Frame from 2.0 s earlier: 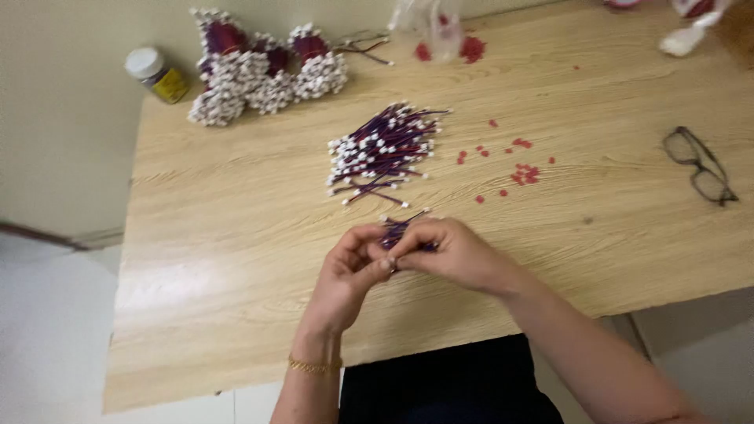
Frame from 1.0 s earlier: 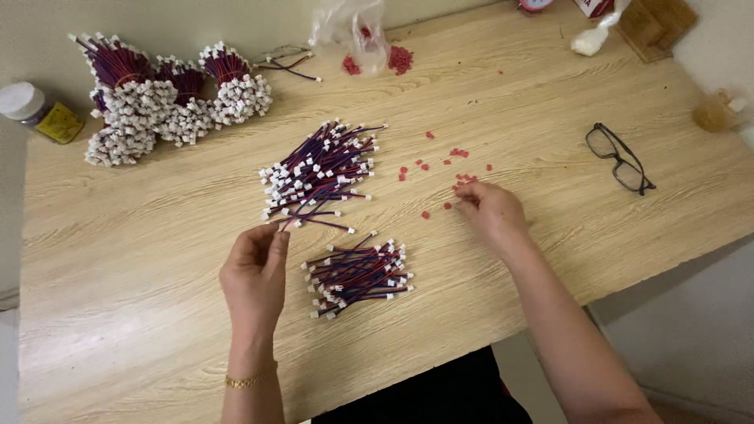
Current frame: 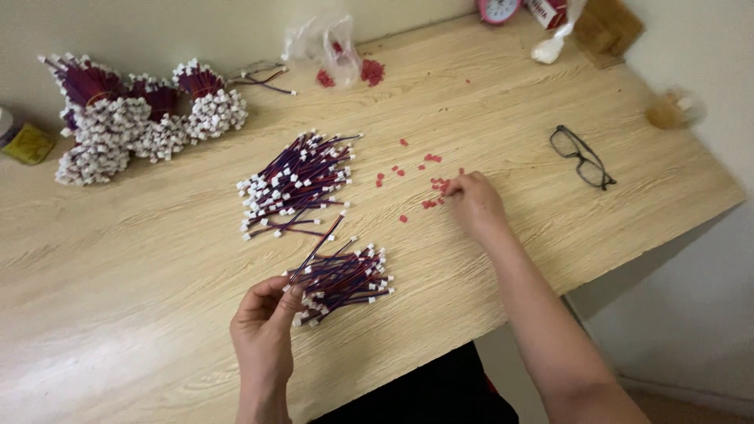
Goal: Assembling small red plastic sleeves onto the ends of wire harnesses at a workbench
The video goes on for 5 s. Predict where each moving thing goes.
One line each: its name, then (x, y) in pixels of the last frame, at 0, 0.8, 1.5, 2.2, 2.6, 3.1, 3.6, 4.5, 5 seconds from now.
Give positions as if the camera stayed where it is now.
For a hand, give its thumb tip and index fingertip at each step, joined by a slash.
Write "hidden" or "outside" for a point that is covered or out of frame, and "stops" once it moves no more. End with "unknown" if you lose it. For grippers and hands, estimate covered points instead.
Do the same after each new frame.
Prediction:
red and blue wire with white connectors: (319, 245) (341, 252) (344, 263) (338, 259) (346, 266) (338, 289) (335, 295) (335, 290) hidden
small red plastic sleeve: hidden (439, 197) (322, 277) (313, 278) (314, 288) (320, 289) (318, 295) hidden hidden
left hand: (297, 290)/(286, 283) (310, 286)/(308, 275) (309, 279)/(308, 267) (310, 278)/(295, 265) (312, 286)/(303, 269) (316, 289)/(305, 270) (312, 293)/(298, 271) (304, 301)/(306, 292) (293, 251)/(280, 235)
right hand: (456, 198)/(445, 198) (441, 196)/(433, 187) (324, 276)/(323, 274) (319, 276)/(309, 272) (312, 292)/(312, 285) (321, 292)/(317, 281) (322, 297)/(315, 292) (403, 223)/(400, 216) (435, 207)/(438, 202)

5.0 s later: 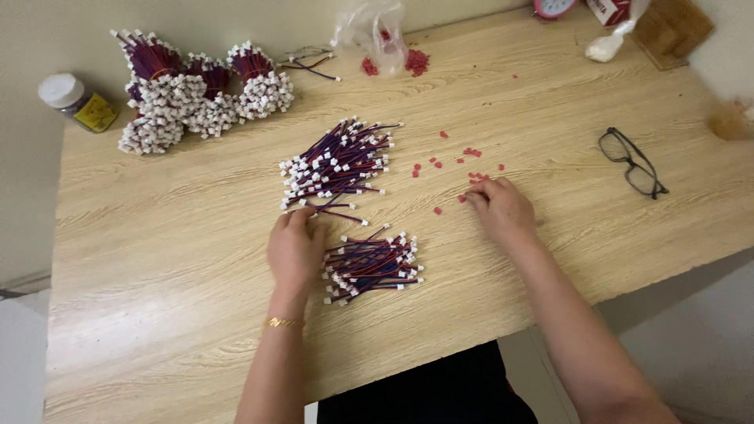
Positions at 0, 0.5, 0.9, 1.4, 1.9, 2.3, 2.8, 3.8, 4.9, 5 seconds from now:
red and blue wire with white connectors: hidden (331, 201) (334, 204) (336, 219) (358, 238) (358, 244) (367, 260) (350, 254) hidden hidden
small red plastic sleeve: hidden (481, 189) (482, 186) (387, 223) (334, 254) (343, 269) (344, 263) hidden hidden hidden
left hand: (325, 229)/(314, 213) (320, 216)/(314, 211) (307, 217)/(301, 213) (312, 231)/(310, 225) (330, 252)/(324, 238) (336, 264)/(330, 244) (339, 262)/(332, 244) (300, 232)/(296, 225) (315, 240)/(309, 235) (310, 238)/(306, 236)
right hand: (468, 199)/(471, 194) (484, 194)/(483, 188) (485, 193)/(483, 186) (394, 230)/(392, 218) (335, 260)/(331, 249) (342, 272)/(335, 264) (344, 272)/(341, 261) (361, 258)/(353, 253) (483, 196)/(484, 192) (474, 204)/(478, 198)

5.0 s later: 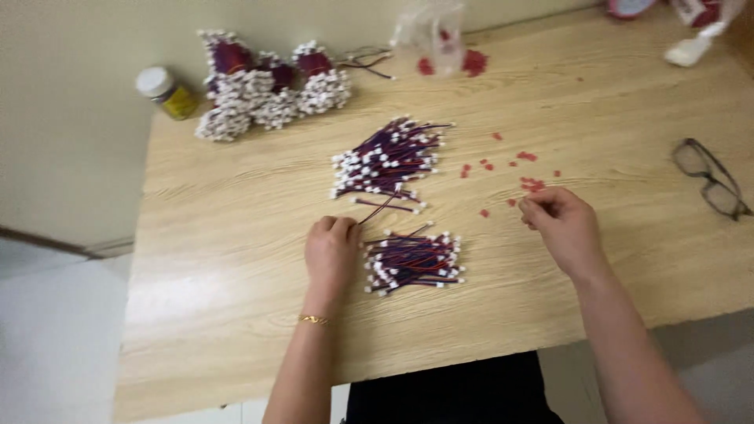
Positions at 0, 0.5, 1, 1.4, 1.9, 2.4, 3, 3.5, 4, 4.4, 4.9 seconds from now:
red and blue wire with white connectors: (377, 210) (402, 217) (427, 237) (410, 268) (416, 267) (417, 267) (419, 262) (400, 232) hidden hidden hidden
small red plastic sleeve: (524, 199) (410, 245) (392, 258) (388, 261) (390, 260) (393, 269) (397, 274) hidden hidden hidden hidden
left hand: (357, 227)/(353, 224) (383, 237)/(382, 229) (387, 253)/(390, 239) (386, 260)/(380, 242) (387, 261)/(381, 244) (392, 270)/(384, 246) (401, 280)/(400, 260) (376, 236)/(372, 231) (351, 198)/(345, 185) (345, 193)/(342, 192) (360, 198)/(357, 189)
right hand: (525, 206)/(530, 201) (416, 256)/(410, 241) (393, 264)/(391, 254) (392, 269)/(386, 259) (394, 268)/(388, 255) (395, 279)/(388, 272) (397, 286)/(400, 274) (478, 395)/(388, 412) unknown

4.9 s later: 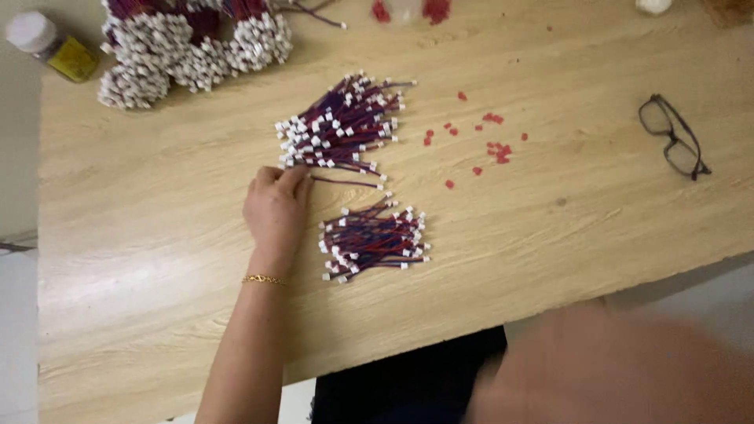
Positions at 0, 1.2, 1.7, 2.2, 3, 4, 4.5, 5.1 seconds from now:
red and blue wire with white connectors: (344, 183) (317, 203) (326, 203) (329, 209) (368, 213) (372, 196) (406, 212) (387, 246)
small red plastic sleeve: hidden hidden hidden hidden (486, 152) (395, 223) (350, 253) (351, 260)
left hand: (308, 181)/(304, 172) (285, 229)/(284, 221) (292, 232)/(291, 223) (293, 236)/(294, 225) (336, 235)/(339, 224) (332, 234)/(328, 223) (347, 246)/(337, 229) (352, 258)/(341, 237)

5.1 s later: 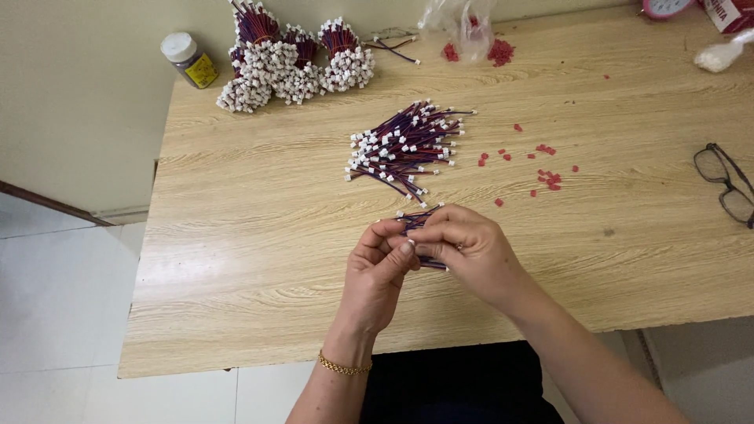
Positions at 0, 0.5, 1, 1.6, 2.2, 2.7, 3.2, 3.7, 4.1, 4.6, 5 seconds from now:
red and blue wire with white connectors: (438, 244) (434, 242) (411, 218) hidden hidden hidden hidden hidden hidden hidden hidden
red and blue wire with white connectors: hidden hidden hidden (389, 181) (387, 177) (426, 191) (459, 218) (466, 224) (442, 251) (439, 235) (443, 242)
small red plastic sleeve: (412, 240) (414, 260) hidden hidden hidden hidden hidden hidden hidden hidden hidden
small red plastic sleeve: hidden hidden (533, 191) (533, 191) (538, 187) (537, 190) (440, 231) (429, 239) (424, 246) (413, 241) (419, 250)
left hand: (410, 245)/(401, 226) (416, 266)/(411, 240) (353, 176)/(353, 167) (368, 175)/(365, 167) (363, 161)/(361, 156) (385, 219)/(386, 212) (408, 235)/(408, 225) (415, 238)/(406, 226) (411, 246)/(405, 231) (402, 245)/(395, 230) (413, 249)/(404, 230)
right hand: (415, 246)/(409, 237) (414, 261)/(414, 260) (413, 227)/(402, 221) (540, 206)/(541, 195) (533, 195)/(539, 191) (531, 199)/(534, 197) (447, 235)/(442, 230) (431, 241)/(430, 231) (421, 253)/(418, 240) (417, 249)/(409, 238) (416, 260)/(416, 249)

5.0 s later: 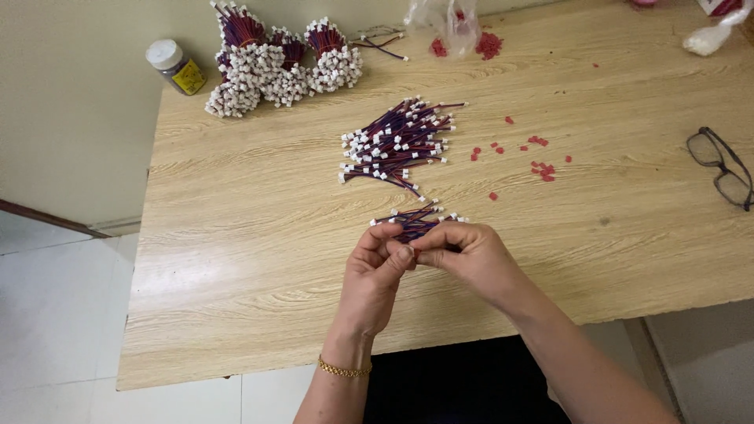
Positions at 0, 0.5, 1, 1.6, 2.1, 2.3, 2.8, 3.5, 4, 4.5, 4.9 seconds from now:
red and blue wire with white connectors: hidden hidden hidden hidden hidden hidden hidden (377, 181) (359, 167) (376, 205) (392, 211)
small red plastic sleeve: (412, 249) (414, 245) (415, 242) (421, 251) (417, 266) hidden hidden hidden hidden hidden hidden
left hand: (408, 248)/(399, 228) (409, 248)/(401, 229) (411, 246)/(401, 227) (412, 251)/(403, 229) (411, 264)/(402, 239) (411, 267)/(408, 244) (407, 255)/(405, 242) (346, 173)/(343, 166) (323, 170)/(317, 158) (340, 216)/(337, 205) (361, 239)/(355, 225)
right hand: (412, 258)/(411, 247) (418, 253)/(414, 243) (423, 250)/(413, 244) (427, 256)/(417, 248) (420, 271)/(413, 264) (415, 272)/(415, 267) (408, 254)/(407, 253) (543, 206)/(538, 195) (547, 180)/(554, 177) (568, 179)/(567, 180) (543, 192)/(548, 191)

